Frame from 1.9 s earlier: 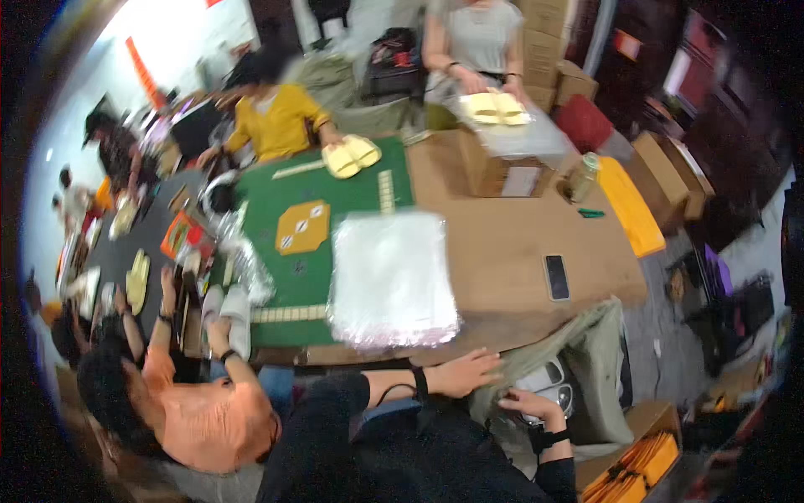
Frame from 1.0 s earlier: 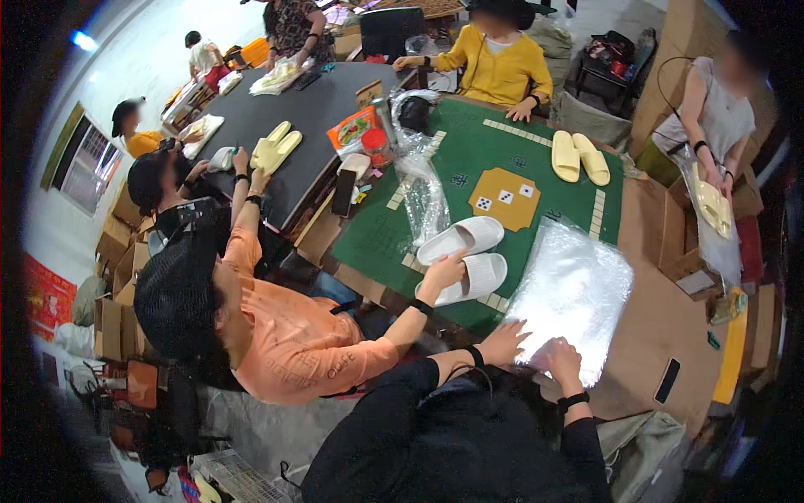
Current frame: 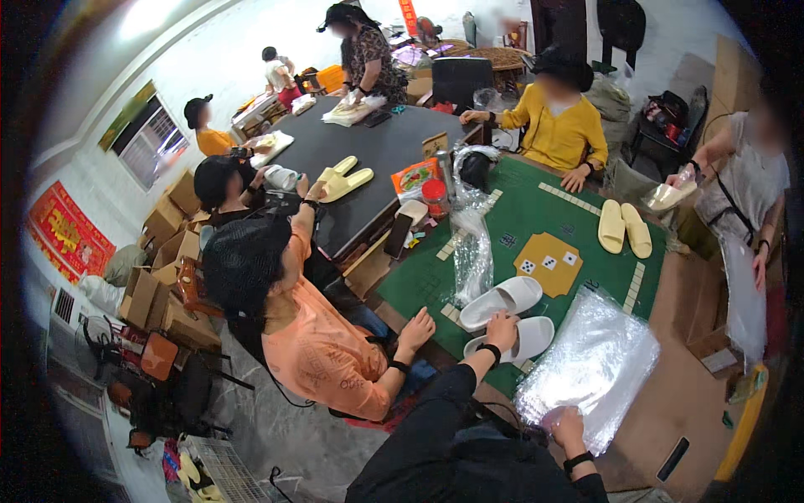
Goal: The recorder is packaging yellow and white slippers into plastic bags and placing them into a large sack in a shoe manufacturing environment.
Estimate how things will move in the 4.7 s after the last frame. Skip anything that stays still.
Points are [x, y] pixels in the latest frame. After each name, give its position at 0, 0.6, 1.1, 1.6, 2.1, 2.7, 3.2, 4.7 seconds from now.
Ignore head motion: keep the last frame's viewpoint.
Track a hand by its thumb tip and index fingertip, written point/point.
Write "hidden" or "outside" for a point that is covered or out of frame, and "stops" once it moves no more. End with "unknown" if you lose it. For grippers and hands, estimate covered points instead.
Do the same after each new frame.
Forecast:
pair of white slippers: [507, 321] [557, 327] [605, 389] [602, 383] [577, 460] [567, 465] [561, 462] [586, 429]
left hand: [513, 326]/[517, 319] [551, 327]/[556, 311] [567, 404]/[575, 388] [530, 411]/[550, 404] [555, 389]/[562, 382] [545, 407]/[548, 399] [562, 383]/[562, 379] [561, 396]/[575, 390]
right hand: [552, 427]/[566, 410] [548, 428]/[565, 409] [599, 426]/[598, 417] [602, 386]/[608, 385] [583, 474]/[576, 470] [573, 479]/[568, 469] [567, 473]/[562, 465] [579, 434]/[583, 432]

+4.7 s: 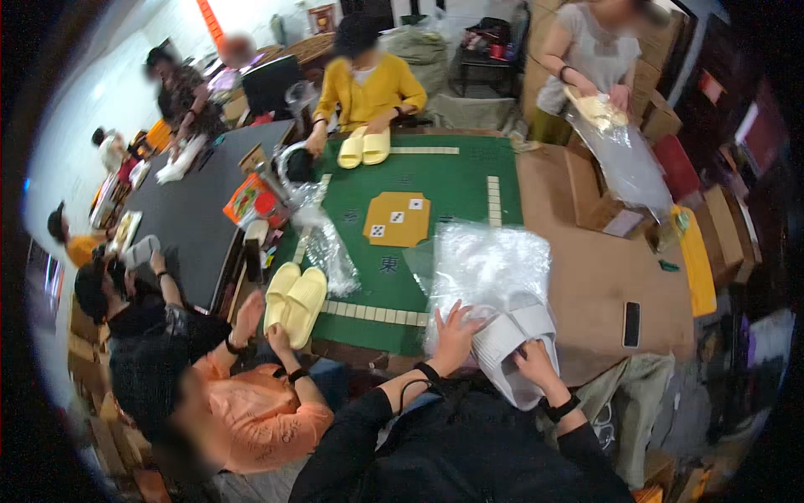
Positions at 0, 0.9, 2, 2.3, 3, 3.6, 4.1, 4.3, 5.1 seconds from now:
pair of white slippers: [516, 348] [482, 283] [496, 289] [474, 297] [664, 367] [613, 421] [620, 424] [620, 424] hidden
clear plastic bag: [490, 283] [453, 277] [488, 293] [472, 292] [665, 374] [615, 427] [621, 428] [621, 428] hidden
left hand: [472, 330]/[483, 319] [471, 343]/[444, 308] [458, 362]/[466, 353] [470, 344]/[482, 335] [475, 370]/[484, 356] [474, 367]/[481, 353] [439, 345]/[433, 320] [435, 352]/[428, 329] [437, 423]/[445, 416]
right hand: [515, 354]/[518, 351] [498, 329]/[496, 321] [486, 301]/[495, 278] [483, 359]/[503, 317] [661, 417]/[680, 417] [629, 422]/[640, 424] [538, 339]/[549, 328] [593, 319]/[601, 317] [595, 312]/[601, 301]

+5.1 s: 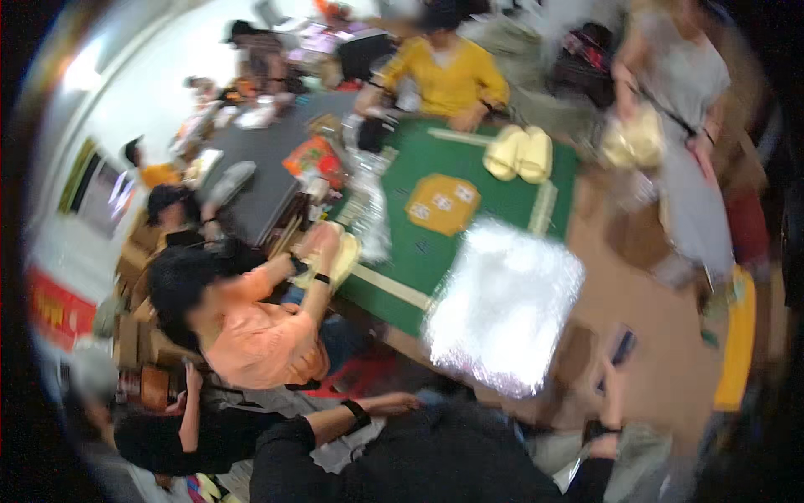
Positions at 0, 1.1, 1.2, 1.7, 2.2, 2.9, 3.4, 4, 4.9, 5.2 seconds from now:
left hand: [412, 408]/[423, 405] [418, 405]/[423, 401] [417, 404]/[422, 400] [416, 402]/[417, 397] [403, 389]/[408, 392] [403, 377]/[416, 385] [408, 382]/[408, 385] [405, 380]/[412, 388] [430, 360]/[436, 334] [424, 359]/[436, 336]
right hand: [608, 362]/[622, 353] [622, 388]/[642, 389] [628, 391]/[647, 391] [626, 341]/[639, 337] [544, 312]/[549, 295] [509, 337]/[509, 321] [496, 351]/[496, 333] [483, 359]/[486, 341] [471, 355]/[474, 340] [471, 356]/[474, 346]

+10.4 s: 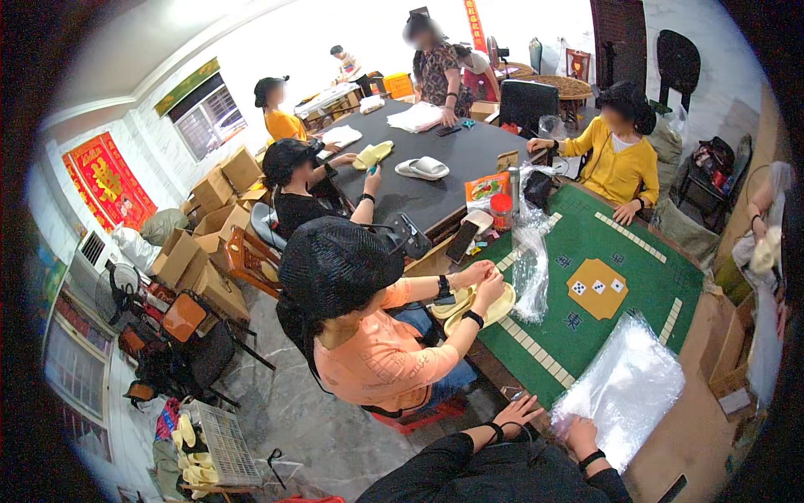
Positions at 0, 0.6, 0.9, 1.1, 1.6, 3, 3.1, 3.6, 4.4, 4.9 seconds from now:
right hand: [570, 430]/[578, 422] [568, 432]/[578, 421] [569, 430]/[578, 421] [569, 431]/[578, 421] [568, 431]/[577, 423] [567, 431]/[577, 423] [567, 431]/[577, 423] [568, 430]/[576, 424] [586, 435]/[606, 418] [586, 437]/[607, 418]

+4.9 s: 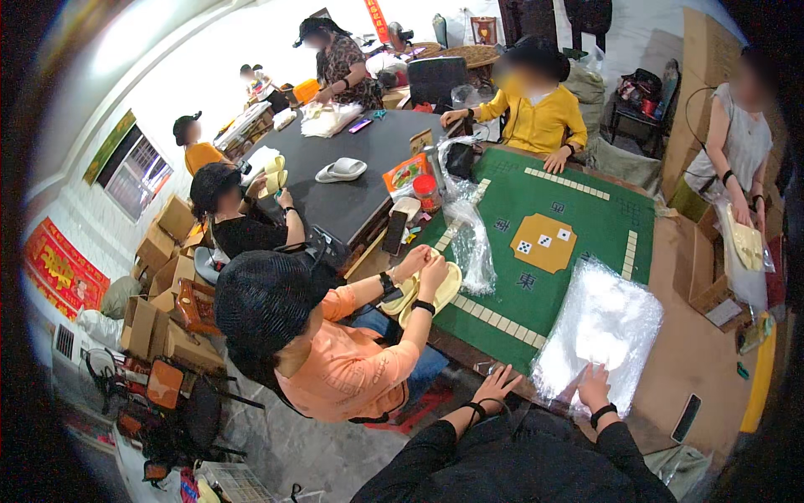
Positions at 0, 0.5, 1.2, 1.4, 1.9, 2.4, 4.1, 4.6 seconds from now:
pair of yellow slippers: [425, 289] [425, 289] [425, 289] [425, 289] [425, 289] [425, 289] [426, 291] [443, 290]
left hand: [499, 399]/[520, 374] [500, 395]/[520, 373] [499, 397]/[520, 373] [499, 397]/[520, 373] [502, 398]/[521, 373] [512, 374]/[511, 354] [434, 305]/[437, 298] [430, 280]/[431, 280]
right hand: [578, 388]/[593, 364] [578, 388]/[593, 364] [579, 388]/[593, 364] [579, 387]/[593, 364] [579, 388]/[593, 363] [584, 385]/[593, 365] [591, 413]/[593, 403] [594, 418]/[595, 413]

